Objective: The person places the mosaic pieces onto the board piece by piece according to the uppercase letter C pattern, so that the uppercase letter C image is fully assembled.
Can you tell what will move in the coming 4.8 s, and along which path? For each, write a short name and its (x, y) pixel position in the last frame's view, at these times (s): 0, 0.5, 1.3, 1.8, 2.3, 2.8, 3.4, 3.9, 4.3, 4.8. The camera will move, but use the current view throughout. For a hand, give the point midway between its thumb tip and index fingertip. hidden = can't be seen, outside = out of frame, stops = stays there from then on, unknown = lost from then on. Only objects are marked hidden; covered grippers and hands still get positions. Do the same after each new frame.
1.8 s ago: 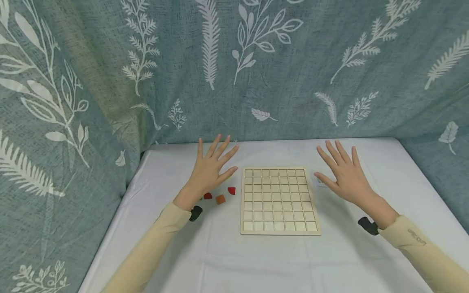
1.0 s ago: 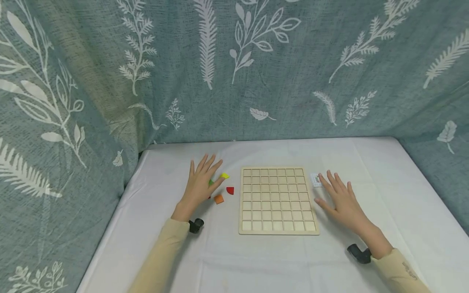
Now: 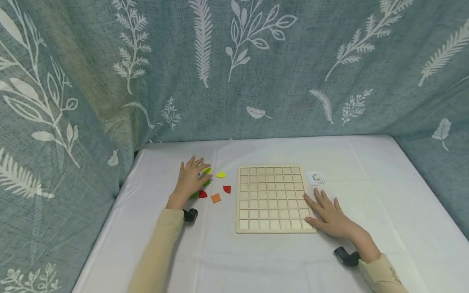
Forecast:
yellow quarter-circle tile: (207, 171) (207, 171) (208, 170) (215, 171) (226, 175) (235, 177) (245, 177) (255, 177) (260, 176) (263, 176)
left hand: (203, 170) (200, 170) (201, 171) (208, 172) (218, 175) (227, 178) (237, 177) (247, 177) (251, 176) (253, 177)

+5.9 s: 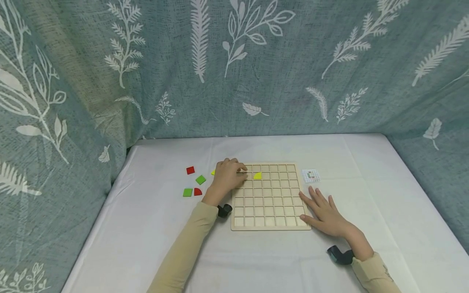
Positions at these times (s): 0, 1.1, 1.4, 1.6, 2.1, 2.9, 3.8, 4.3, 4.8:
red square tile: (191, 170) (191, 170) (191, 170) (191, 170) (190, 170) (201, 170) (222, 171) (229, 173) (242, 174)
left hand: (238, 172) (198, 169) (189, 169) (185, 169) (181, 170) (192, 169) (213, 172) (219, 173) (232, 174)

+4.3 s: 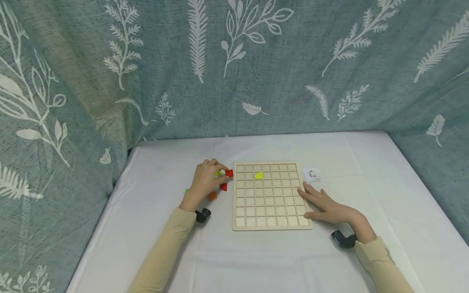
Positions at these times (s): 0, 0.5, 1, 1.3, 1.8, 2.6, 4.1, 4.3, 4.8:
red square tile: (229, 173) (243, 174) (258, 176) (263, 176) (267, 174) stops
left hand: (220, 173) (232, 174) (247, 175) (252, 176) (257, 174) (255, 173) (221, 170) (217, 171) (208, 172)

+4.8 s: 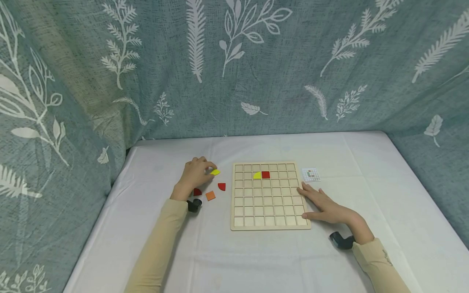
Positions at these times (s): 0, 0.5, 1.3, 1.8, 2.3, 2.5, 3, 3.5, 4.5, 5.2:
yellow quarter-circle tile: (215, 172) (220, 171) (237, 171) (252, 173) (263, 175) (265, 175) (270, 176) (271, 177) (274, 177) (274, 175)
left hand: (207, 171) (211, 172) (228, 172) (242, 174) (252, 176) (255, 176) (259, 177) (262, 176) stops

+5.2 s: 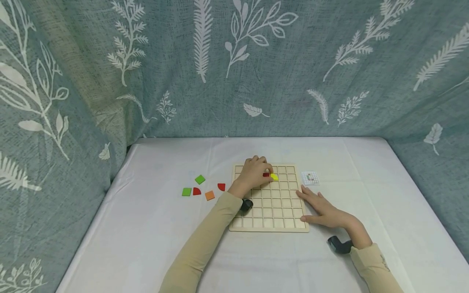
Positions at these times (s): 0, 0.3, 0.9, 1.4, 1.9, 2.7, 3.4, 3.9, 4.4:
left hand: (263, 175) (262, 175) (256, 177) (244, 175) (227, 176) (195, 180) (183, 189) (181, 193) (186, 191)

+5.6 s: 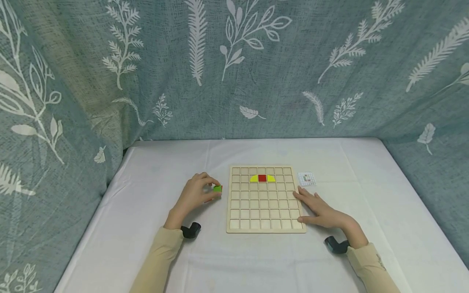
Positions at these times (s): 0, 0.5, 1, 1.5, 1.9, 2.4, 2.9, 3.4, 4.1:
green square tile: (218, 189) (227, 188) (235, 186) (245, 186) (251, 184) stops
left hand: (212, 189) (221, 189) (230, 187) (240, 186) (246, 184) (247, 184) (243, 185) (237, 183) (216, 183)

